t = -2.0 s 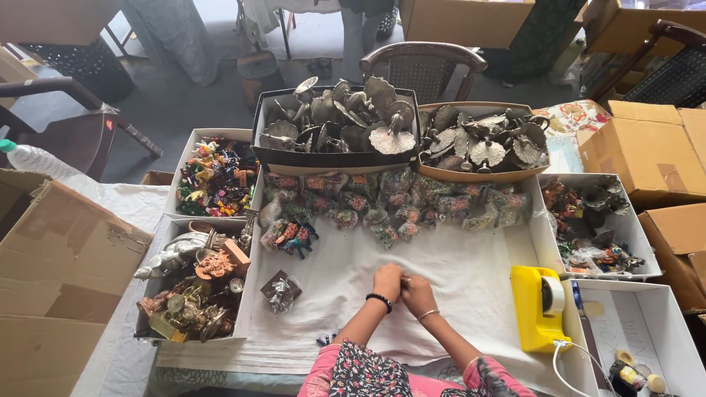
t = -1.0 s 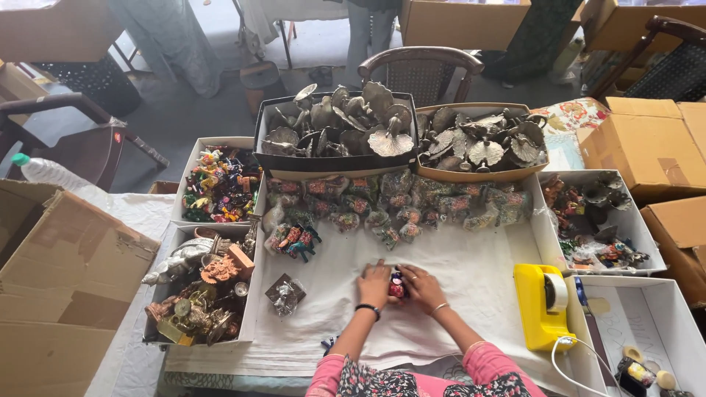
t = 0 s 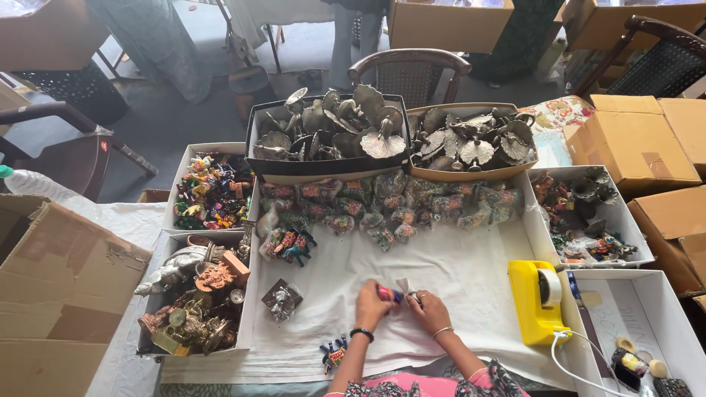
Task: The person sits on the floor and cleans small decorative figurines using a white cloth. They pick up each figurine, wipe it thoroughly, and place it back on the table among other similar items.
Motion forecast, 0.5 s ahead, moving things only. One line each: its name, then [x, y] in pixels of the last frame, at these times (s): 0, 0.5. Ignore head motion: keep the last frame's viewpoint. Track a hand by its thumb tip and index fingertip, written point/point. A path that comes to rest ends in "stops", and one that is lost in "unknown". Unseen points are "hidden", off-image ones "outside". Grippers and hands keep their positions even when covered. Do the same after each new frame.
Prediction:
dark purple and red elephant figurine: [388, 294] [330, 240]
left hand: [397, 308]/[383, 292] [338, 246]/[320, 236]

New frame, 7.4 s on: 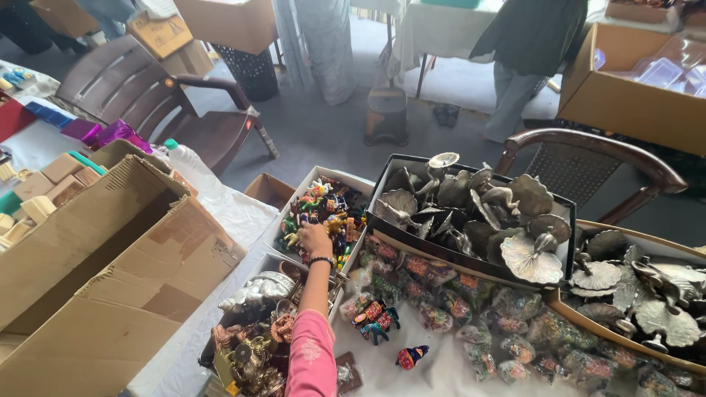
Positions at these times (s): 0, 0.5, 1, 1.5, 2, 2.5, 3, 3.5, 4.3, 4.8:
small dark green animal figurine: hidden hidden [455, 379] outside outside outside outside outside outside hidden
left hand: [319, 232]/[312, 228] [361, 235]/[364, 231] [455, 367]/[450, 353] outside outside outside outside outside outside outside

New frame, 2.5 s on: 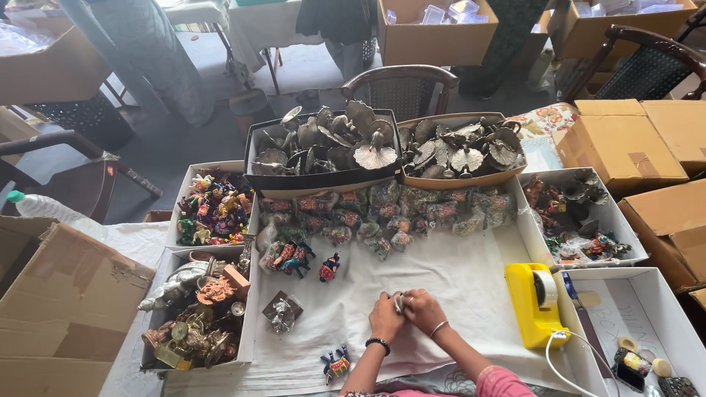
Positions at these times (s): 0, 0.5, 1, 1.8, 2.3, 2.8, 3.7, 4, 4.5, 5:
small white cleaning cloth: [398, 301] [401, 297] [400, 295] [391, 290] [391, 291] [389, 288] [397, 287] stops
left hand: [406, 310]/[399, 298] [410, 313]/[401, 288] [407, 310]/[395, 290] [401, 307]/[393, 300] [393, 300]/[392, 299] [392, 299]/[392, 299] [392, 293]/[393, 295] [394, 297]/[394, 294] [391, 290]/[393, 293] [388, 291]/[389, 290]
right hand: [406, 304]/[404, 299] [405, 301]/[404, 297] [409, 299]/[407, 293] [401, 293]/[403, 294] stops

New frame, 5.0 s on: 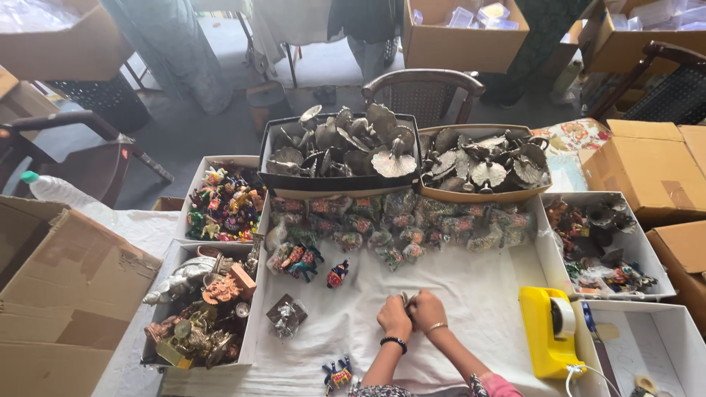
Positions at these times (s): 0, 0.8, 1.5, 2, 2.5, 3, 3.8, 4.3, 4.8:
small white cleaning cloth: [406, 299] [412, 299] [407, 304] [408, 308] [406, 301] [407, 303] [409, 305] [422, 290] [425, 295]
left hand: [399, 303]/[400, 302] [398, 308]/[400, 308] [402, 310]/[401, 308] [402, 314]/[402, 311] [401, 314]/[401, 309] [406, 322]/[401, 309] [403, 319]/[402, 304] [408, 323]/[400, 307] [405, 325]/[398, 305]
right hand: [411, 304]/[409, 302] [415, 306]/[412, 302] [411, 308]/[409, 304] [411, 312]/[410, 310] [409, 307]/[408, 304] [410, 308]/[409, 304] [418, 314]/[416, 309] [425, 306]/[423, 297] [421, 306]/[422, 303]

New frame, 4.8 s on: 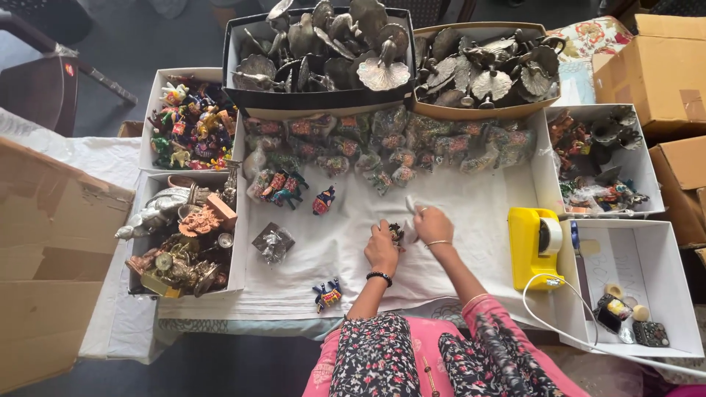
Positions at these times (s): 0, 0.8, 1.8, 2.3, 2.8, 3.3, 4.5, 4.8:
small white cleaning cloth: [411, 214] [394, 230] [401, 238] [393, 234] [389, 238] [391, 236] [382, 222] [397, 203]
right hand: [408, 225]/[409, 221] [401, 236]/[396, 230] [408, 227]/[402, 225] [405, 233]/[398, 226] [402, 238]/[395, 229] [402, 235]/[400, 233] [394, 229]/[394, 230] [407, 214]/[400, 214]

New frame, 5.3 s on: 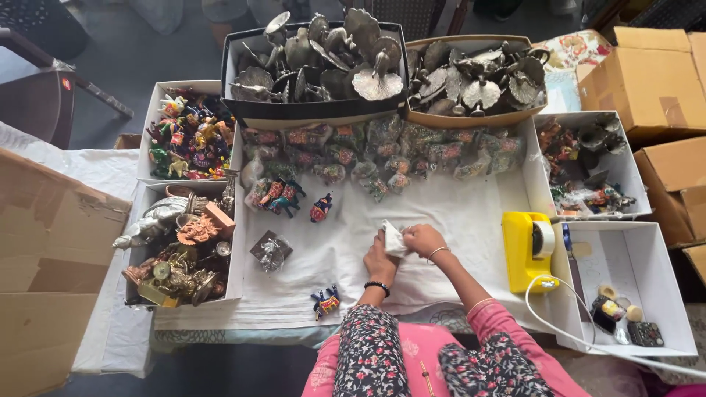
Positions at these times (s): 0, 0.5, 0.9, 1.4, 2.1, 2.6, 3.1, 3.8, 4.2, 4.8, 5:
small white cleaning cloth: [394, 239] [385, 233] [383, 235] [410, 202] [399, 227] [406, 205] [384, 223] [406, 197] [380, 211] [375, 225] [376, 226]
left hand: [397, 246]/[382, 228] [395, 250]/[387, 251] [391, 242]/[387, 233] [402, 252]/[379, 233] [386, 243]/[377, 235] [402, 248]/[377, 235] [388, 244]/[375, 234] [403, 246]/[376, 235] [394, 244]/[375, 234] [384, 238]/[376, 239] [385, 239]/[377, 239]
right hand: [408, 237]/[400, 236] [403, 241]/[389, 224] [402, 240]/[393, 233] [407, 220]/[411, 201] [396, 250]/[389, 235] [402, 223]/[396, 208] [395, 248]/[386, 236] [402, 211]/[399, 194] [389, 229]/[396, 215] [393, 246]/[385, 232] [392, 248]/[389, 240]

